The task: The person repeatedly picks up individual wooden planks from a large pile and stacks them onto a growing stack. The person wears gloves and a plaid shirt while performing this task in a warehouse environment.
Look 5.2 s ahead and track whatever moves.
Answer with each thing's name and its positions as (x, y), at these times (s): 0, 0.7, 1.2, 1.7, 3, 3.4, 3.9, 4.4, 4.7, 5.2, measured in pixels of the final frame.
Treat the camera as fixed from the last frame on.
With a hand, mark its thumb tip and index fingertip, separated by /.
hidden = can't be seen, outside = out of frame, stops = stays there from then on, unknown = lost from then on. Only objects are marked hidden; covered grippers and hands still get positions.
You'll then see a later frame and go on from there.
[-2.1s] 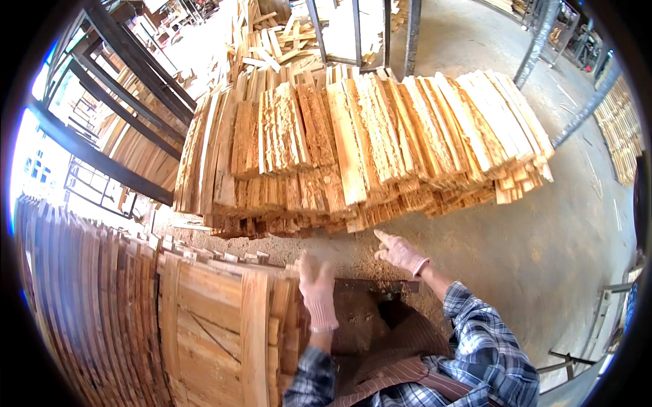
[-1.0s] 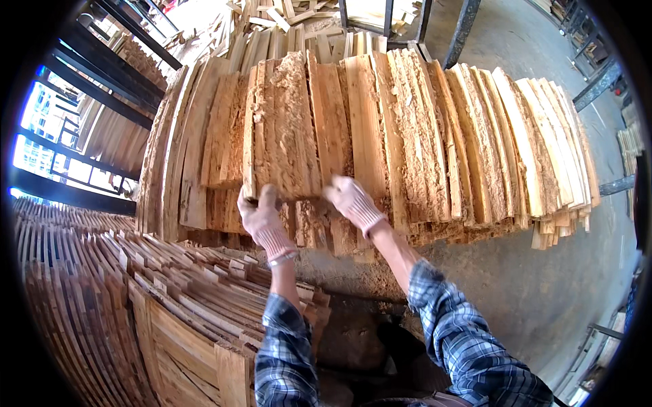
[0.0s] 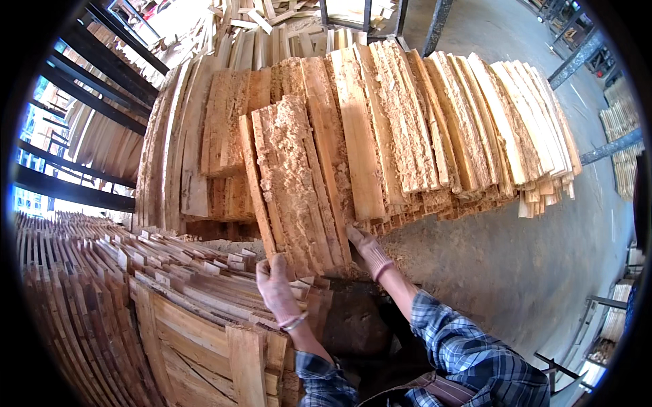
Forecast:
bundle of rough wooden planks: (295, 188) (333, 241) (386, 359) (387, 306) outside outside outside outside outside outside
left hand: (277, 256)/(273, 255) (319, 290)/(322, 279) (365, 378)/(364, 368) (366, 310)/(368, 311) outside outside outside outside outside outside
right hand: (346, 241)/(350, 231) (369, 242)/(357, 242) (412, 352)/(399, 349) (400, 319)/(400, 312) outside outside outside outside/(206, 400) (214, 403)/(215, 391) outside/(184, 401)

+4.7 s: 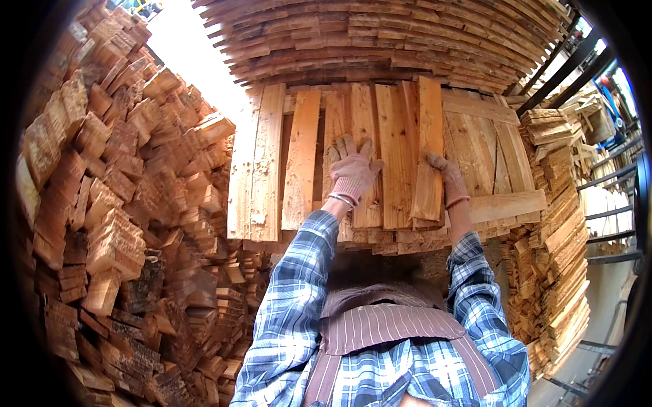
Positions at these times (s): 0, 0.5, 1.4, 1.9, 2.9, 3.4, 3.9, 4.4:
bundle of rough wooden planks: (372, 158) (392, 155) (381, 157) (421, 154) (458, 150) (467, 159) (480, 165) (480, 165)
left hand: (382, 169)/(366, 143) (383, 172)/(369, 145) (245, 172)/(234, 171) (284, 153)/(304, 141) (445, 155)/(447, 153) (469, 175)/(460, 167) (464, 172)/(448, 156) (463, 172)/(451, 156)
right hand: (429, 159)/(425, 159) (461, 153)/(470, 136) (376, 151)/(380, 145) (462, 165)/(477, 146) (466, 155)/(474, 136) (510, 171)/(518, 155) (506, 166)/(509, 158) (491, 307)/(498, 294)

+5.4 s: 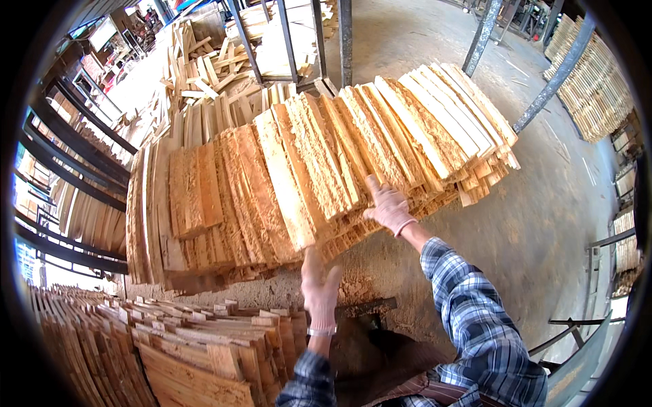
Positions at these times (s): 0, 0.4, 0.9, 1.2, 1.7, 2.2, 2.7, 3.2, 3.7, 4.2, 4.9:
small bundle of wooden planks: (328, 155) (326, 150) (334, 140) (344, 160) (365, 251) (285, 354) hidden outside outside outside outside
left hand: (339, 268)/(310, 245) (345, 223)/(323, 194) (341, 179)/(322, 172) (339, 200)/(329, 206) (362, 300)/(353, 285) outside/(298, 393) outside outside outside outside outside
right hand: (368, 213)/(372, 176) (355, 197)/(359, 181) (356, 190)/(357, 172) (352, 228)/(365, 196) (372, 270)/(359, 272) (323, 363)/(315, 357) unknown

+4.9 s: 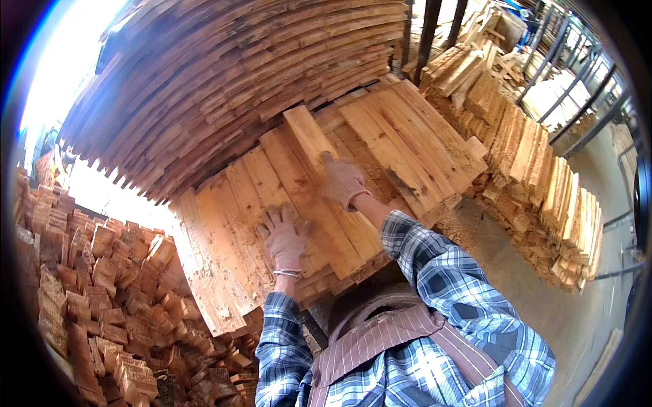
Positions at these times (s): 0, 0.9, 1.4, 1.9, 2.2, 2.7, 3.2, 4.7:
small bundle of wooden planks: (316, 201) (339, 181) (339, 181) (339, 181) (339, 181) hidden hidden hidden
yellowish wooden plank: (332, 181) (434, 119) (426, 128) (425, 114) (432, 121) (440, 121) stops
pale smooth wooden plank: hidden hidden hidden hidden hidden hidden (456, 71) (317, 248)
rough wooden plank: hidden hidden hidden hidden hidden hidden (450, 61) (317, 277)
left hand: (308, 224)/(282, 204) (318, 218)/(292, 199) (327, 216)/(301, 195) (327, 214)/(303, 193) (326, 207)/(299, 191) (425, 122)/(405, 96) (434, 104)/(428, 79) (334, 296)/(331, 280)
right hand: (323, 190)/(330, 157) (439, 133)/(435, 109) (430, 137)/(424, 116) (427, 121)/(423, 120) (436, 128)/(433, 121) (456, 148)/(451, 134) (487, 159)/(488, 149) (371, 270)/(336, 242)

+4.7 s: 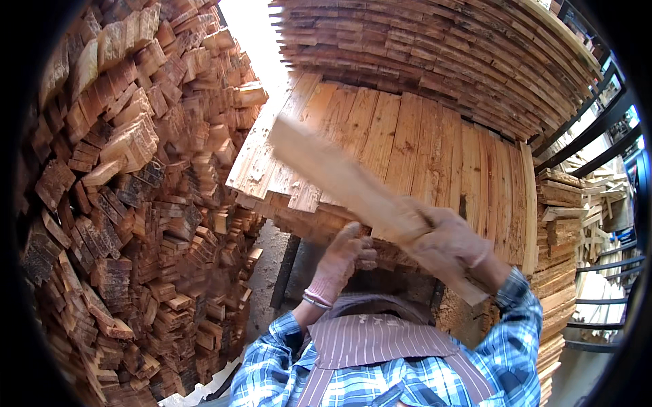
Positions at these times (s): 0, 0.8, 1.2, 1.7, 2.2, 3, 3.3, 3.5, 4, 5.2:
pale smooth wooden plank: (372, 201) (357, 173) (343, 161) (335, 156) (344, 122) (344, 96) (355, 93) stops
rough wooden plank: (367, 212) (348, 181) (335, 166) (329, 166) (329, 168) (322, 166) (334, 164) (330, 185) (342, 194) hidden
left hand: (356, 243)/(361, 232) (311, 209)/(311, 212) (315, 211)/(317, 212) (315, 179)/(308, 167) (330, 160)/(321, 147) (333, 160)/(324, 150) (336, 160)/(327, 149) (328, 168)/(322, 164) (297, 172)/(293, 154) (516, 308)/(524, 299)
right hand: (413, 245)/(404, 203) (394, 203)/(380, 172) (371, 173)/(359, 151) (351, 174)/(343, 146) (347, 136)/(344, 112) (353, 108)/(349, 90) (368, 192)/(364, 169) (362, 217)/(359, 194) (337, 212)/(342, 198) (526, 321)/(530, 330)

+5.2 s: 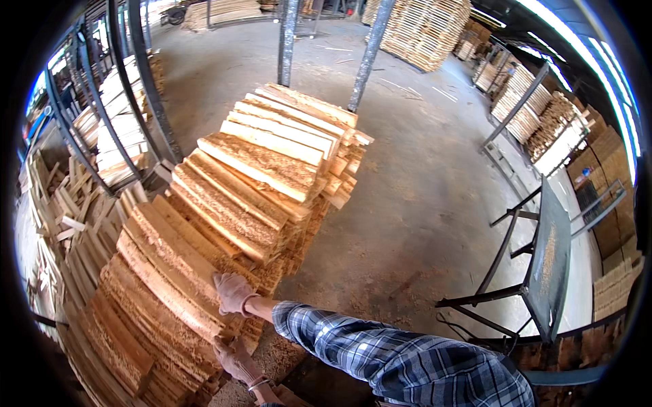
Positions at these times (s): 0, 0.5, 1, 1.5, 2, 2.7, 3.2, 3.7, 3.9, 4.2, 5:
golden wooden plank: (183, 259) (222, 297) (276, 372) hidden hidden hidden hidden hidden hidden hidden hidden
narrow wooden plank: (171, 273) (214, 303) (273, 373) hidden hidden hidden hidden outside outside outside outside
left hand: (238, 341)/(216, 337) (236, 355)/(238, 342) outside unknown
right hand: (228, 308)/(223, 279) (281, 356)/(286, 356) (281, 376)/(275, 367) unknown

